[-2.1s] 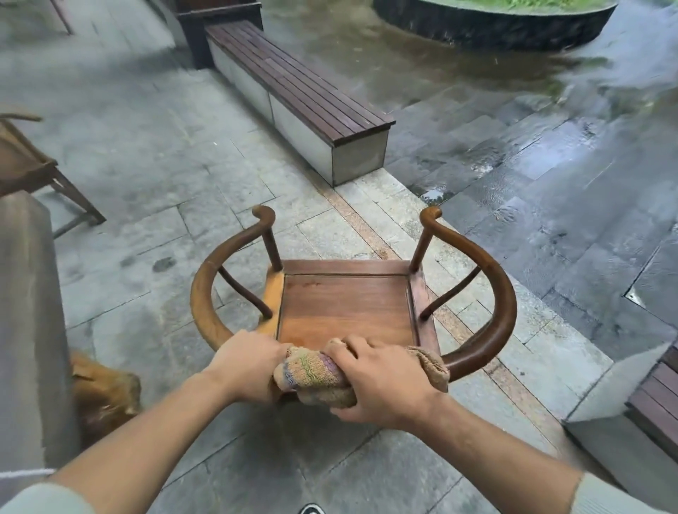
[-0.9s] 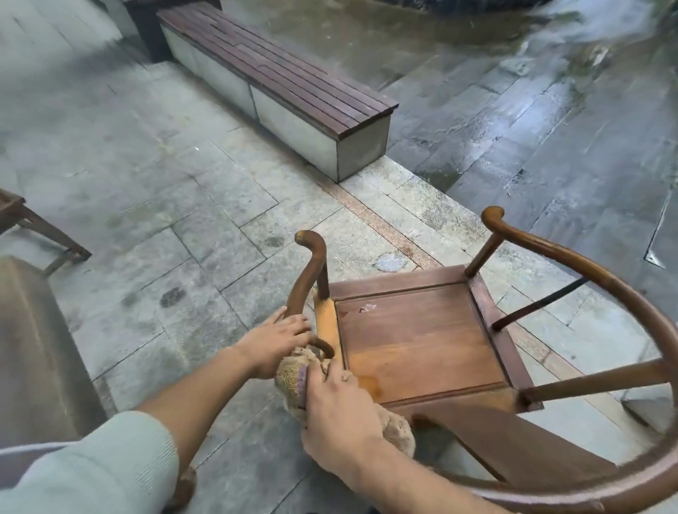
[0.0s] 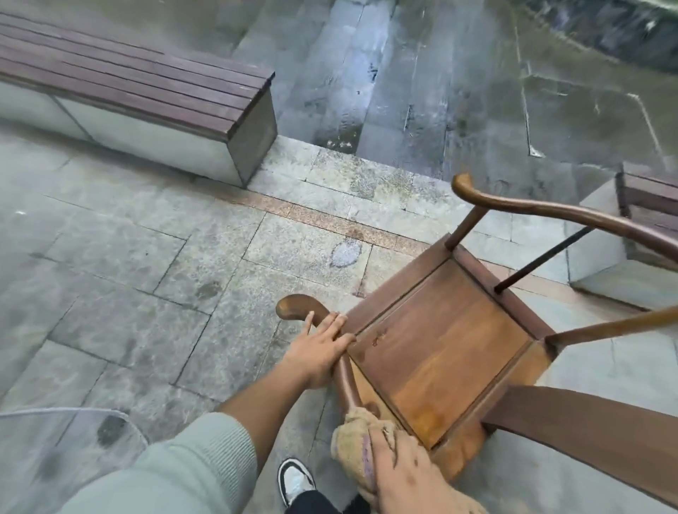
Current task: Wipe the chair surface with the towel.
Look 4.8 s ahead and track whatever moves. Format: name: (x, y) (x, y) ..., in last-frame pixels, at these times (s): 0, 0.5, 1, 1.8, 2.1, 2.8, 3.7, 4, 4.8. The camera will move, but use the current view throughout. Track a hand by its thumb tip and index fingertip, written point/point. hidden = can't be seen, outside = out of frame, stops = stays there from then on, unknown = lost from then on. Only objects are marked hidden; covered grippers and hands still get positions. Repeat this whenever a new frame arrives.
beige striped towel: (366, 454) (317, 304) (284, 297) (430, 340) (487, 353) (514, 321) (480, 279) (479, 271) (443, 265)
left hand: (323, 361)/(351, 330) (297, 322)/(310, 305) (263, 294)/(266, 292) (388, 279)/(391, 277) (419, 295)/(415, 284) (450, 295)/(456, 288) (439, 268)/(449, 259) (428, 265)/(437, 255) (399, 256)/(404, 256)
right hand: (374, 503)/(378, 459) (315, 319)/(324, 283) (274, 313)/(283, 285) (430, 326)/(441, 328) (490, 339)/(506, 348) (498, 306)/(523, 305) (463, 276)/(483, 260) (467, 263)/(492, 256) (422, 263)/(433, 246)

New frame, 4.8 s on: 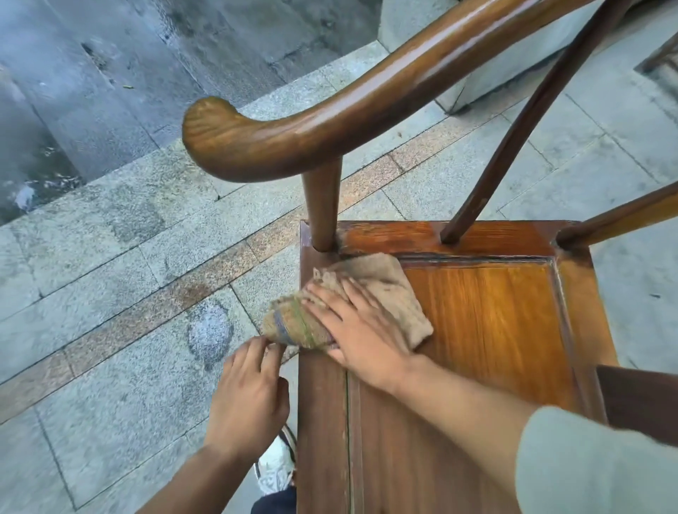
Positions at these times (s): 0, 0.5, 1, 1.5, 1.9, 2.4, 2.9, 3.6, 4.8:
beige striped towel: (352, 303) (346, 350) (374, 444) (333, 475) outside outside (422, 499) (507, 393) (452, 327)
left hand: (273, 382)/(279, 355) (311, 419)/(292, 438) (300, 495)/(308, 487) outside outside (314, 488)/(309, 495) (306, 392)/(282, 414) (408, 356)/(396, 313) (369, 393)/(353, 355)
right hand: (319, 338)/(306, 287) (324, 410)/(302, 354) outside/(329, 458) outside/(284, 476) outside outside outside (471, 423)/(467, 366) (402, 341)/(416, 304)

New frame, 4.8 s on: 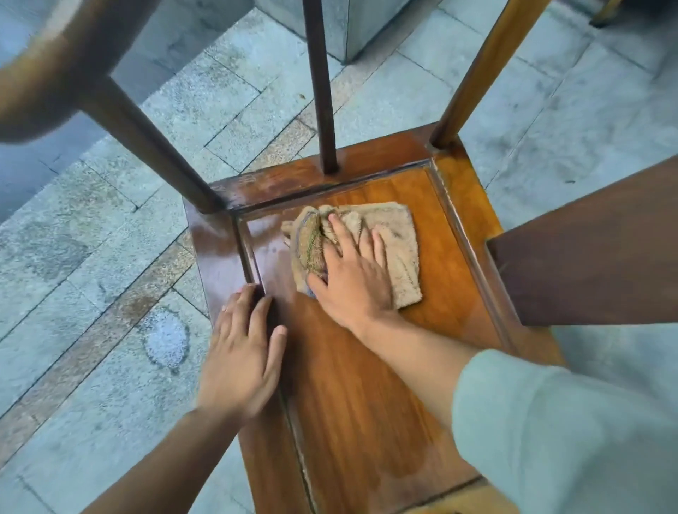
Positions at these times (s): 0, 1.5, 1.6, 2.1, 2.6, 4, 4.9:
beige striped towel: (355, 252) (557, 405) (543, 394) (543, 452) (559, 478) (365, 486) (261, 295)
left hand: (279, 330)/(266, 303) (436, 336)/(440, 286) (432, 323)/(441, 279) (421, 330)/(430, 290) (447, 350)/(469, 322) (303, 350)/(336, 329) (219, 239)/(237, 237)
right hand: (310, 278)/(319, 242) (514, 364)/(550, 360) (496, 365)/(535, 361) (524, 409)/(569, 427) (546, 455)/(584, 489) (355, 428)/(389, 447) (218, 262)/(254, 263)

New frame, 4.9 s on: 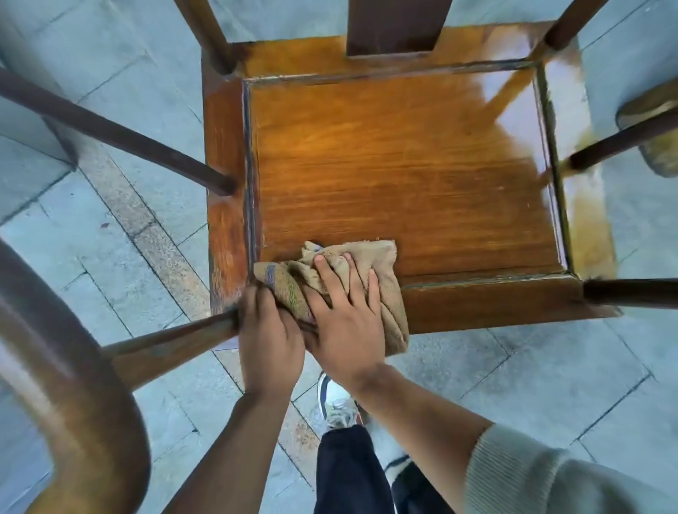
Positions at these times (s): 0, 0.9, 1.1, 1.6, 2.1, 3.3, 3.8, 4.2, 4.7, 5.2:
beige striped towel: (339, 288) (652, 383) outside hidden hidden hidden hidden hidden hidden hidden
left hand: (273, 316)/(273, 299) (598, 380)/(580, 321) outside unknown
right hand: (296, 323)/(303, 290) outside/(658, 349) outside unknown

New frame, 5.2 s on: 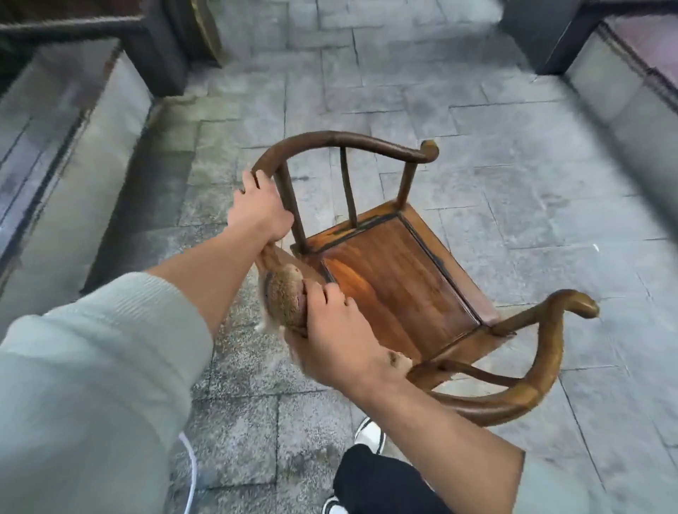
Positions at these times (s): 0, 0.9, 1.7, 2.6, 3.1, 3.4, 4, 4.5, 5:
beige striped towel: (291, 303) (253, 197) (294, 117) (353, 127) (422, 140) (434, 138) (420, 149) (398, 208) (412, 262)
left hand: (281, 214)/(260, 172) (292, 137)/(283, 158) (331, 107)/(326, 123) (415, 145)/(400, 148) (442, 142)/(435, 146) (454, 141)/(442, 151) (447, 151)/(431, 152) (441, 179)/(446, 181) (423, 242)/(443, 250)
right hand: (286, 327)/(307, 283) (243, 216)/(274, 180) (283, 118)/(310, 111) (341, 123)/(375, 128) (412, 140)/(437, 147) (432, 128)/(447, 141) (432, 147)/(429, 155) (412, 207)/(409, 217) (408, 251)/(421, 268)

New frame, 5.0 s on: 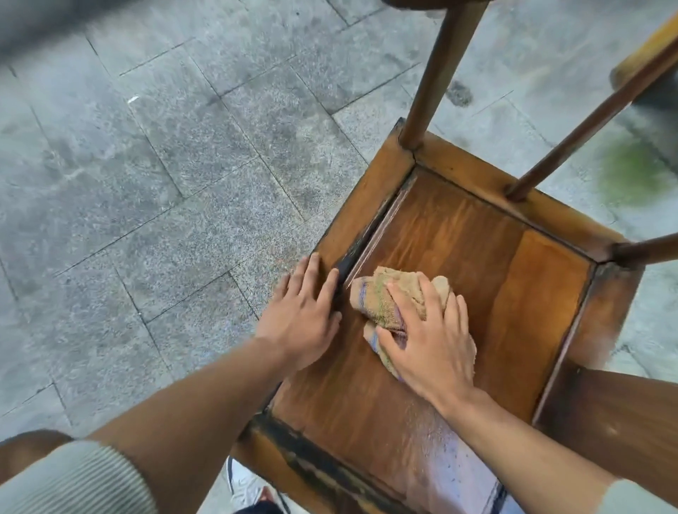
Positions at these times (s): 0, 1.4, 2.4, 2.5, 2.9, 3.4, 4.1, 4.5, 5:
beige striped towel: (397, 309) (423, 185) (333, 269) (310, 318) (277, 341) (275, 339) (377, 352) (490, 391) (457, 374)
left hand: (339, 310)/(332, 265) (326, 224)/(335, 248) (270, 254)/(295, 284) (272, 257)/(294, 286) (352, 262)/(377, 231) (359, 275)/(382, 248) (359, 298)/(377, 264) (360, 301)/(379, 266) (384, 311)/(406, 278)
right hand: (382, 329)/(396, 288) (422, 174)/(430, 164) (322, 276)/(324, 253) (288, 337)/(287, 312) (259, 355)/(256, 343) (265, 345)/(260, 321) (361, 363)/(367, 336) (493, 404)/(510, 391) (457, 391)/(470, 371)

